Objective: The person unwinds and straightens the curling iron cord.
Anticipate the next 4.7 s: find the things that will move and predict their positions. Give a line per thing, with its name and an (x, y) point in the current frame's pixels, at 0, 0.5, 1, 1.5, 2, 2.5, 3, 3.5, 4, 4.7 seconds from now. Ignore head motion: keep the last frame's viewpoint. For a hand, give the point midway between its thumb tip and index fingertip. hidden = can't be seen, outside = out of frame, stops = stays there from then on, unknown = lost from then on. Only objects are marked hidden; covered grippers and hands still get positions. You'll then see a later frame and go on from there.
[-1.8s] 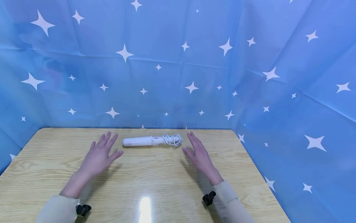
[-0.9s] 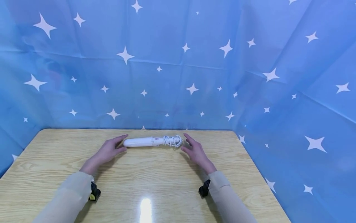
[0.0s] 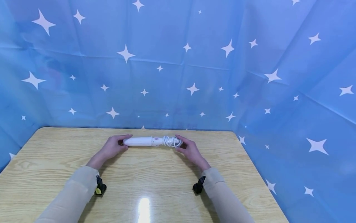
left hand: (134, 141) (133, 141) (133, 142) (132, 145) (129, 143) (132, 145) (129, 143) stops

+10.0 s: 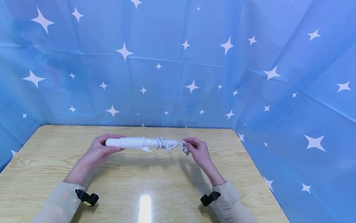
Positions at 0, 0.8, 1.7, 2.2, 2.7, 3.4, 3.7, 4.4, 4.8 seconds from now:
white curling iron with cord: (145, 143) (142, 142) (137, 145) (138, 146) (140, 145) (141, 145) (141, 145) (138, 147) (136, 146)
left hand: (125, 143) (122, 143) (117, 145) (118, 146) (119, 147) (120, 146) (121, 145) (118, 147) (115, 146)
right hand: (189, 142) (187, 150) (198, 148) (198, 147) (184, 160) (182, 155) (184, 152) (195, 149) (198, 149)

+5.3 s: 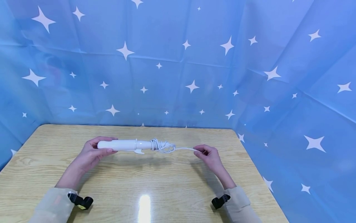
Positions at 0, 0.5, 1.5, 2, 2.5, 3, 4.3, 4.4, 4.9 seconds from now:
white curling iron with cord: (137, 145) (138, 145) (137, 145) (134, 146) (129, 143) (128, 143) (129, 144) (128, 144) (124, 143)
left hand: (116, 145) (117, 145) (116, 146) (113, 146) (107, 145) (107, 145) (107, 145) (107, 145) (101, 145)
right hand: (199, 150) (191, 153) (185, 157) (197, 151) (206, 150) (206, 150) (185, 156) (187, 157) (200, 153)

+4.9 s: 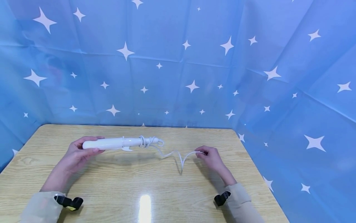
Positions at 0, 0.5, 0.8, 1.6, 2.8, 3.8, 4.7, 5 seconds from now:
right hand: (200, 153) (210, 149) (213, 150) (198, 148) (187, 157) (202, 146) (191, 146) (177, 153)

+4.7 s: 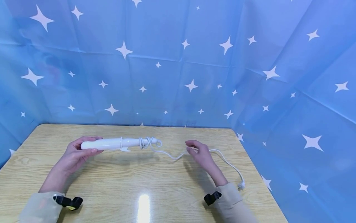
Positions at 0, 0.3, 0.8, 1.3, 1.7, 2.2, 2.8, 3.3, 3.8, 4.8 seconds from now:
left hand: (100, 145) (101, 146) (101, 145) (100, 144) (99, 146) (95, 149) (91, 149) (92, 148) (93, 148) (96, 148)
right hand: (190, 146) (176, 153) (169, 157) (170, 158) (177, 151) (187, 146) (192, 148) (188, 150) (177, 148) (167, 155)

